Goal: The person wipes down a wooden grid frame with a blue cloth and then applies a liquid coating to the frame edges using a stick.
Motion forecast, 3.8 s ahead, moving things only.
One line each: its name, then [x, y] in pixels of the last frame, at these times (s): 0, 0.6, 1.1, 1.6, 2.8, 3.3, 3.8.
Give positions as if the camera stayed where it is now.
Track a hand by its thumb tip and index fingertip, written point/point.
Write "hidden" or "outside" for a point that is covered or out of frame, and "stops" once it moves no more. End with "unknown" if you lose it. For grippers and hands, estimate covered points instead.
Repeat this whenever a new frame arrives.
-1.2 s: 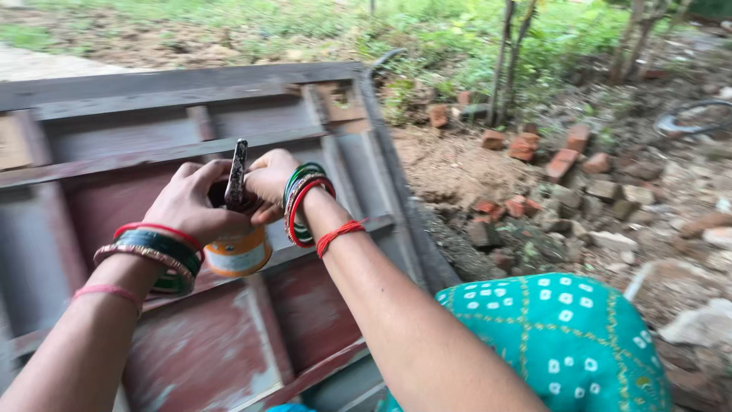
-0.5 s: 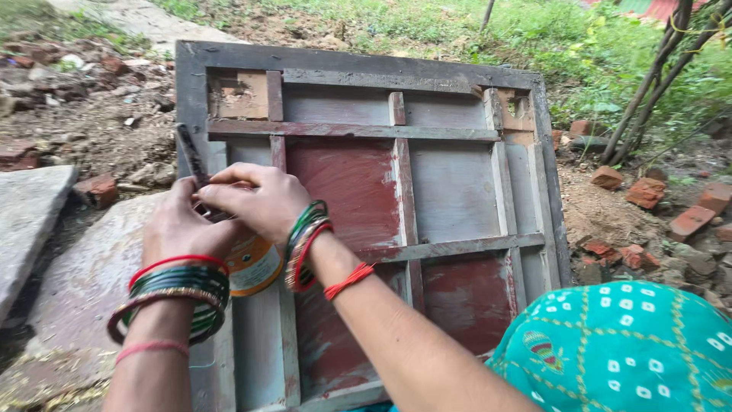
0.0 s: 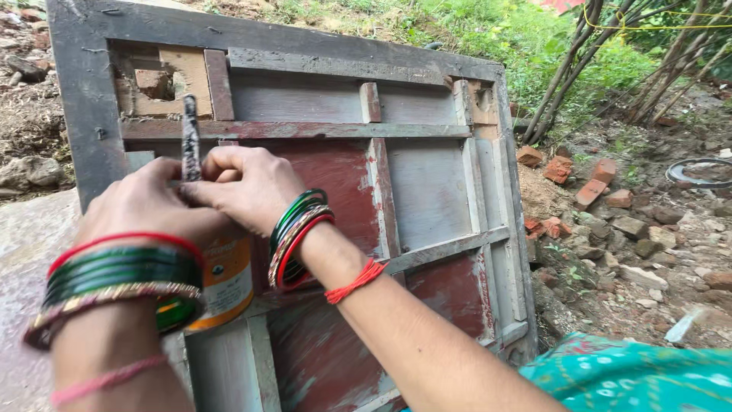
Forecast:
small orange paint can: [213, 272] [108, 370] outside outside outside outside outside
dark paint-stained stick: [191, 143] [62, 204] outside outside outside outside outside
left hand: [230, 205]/[179, 177] [131, 312]/[44, 247] outside outside outside outside outside
right hand: [185, 186]/[209, 184] [44, 284]/[89, 258] outside outside outside outside outside

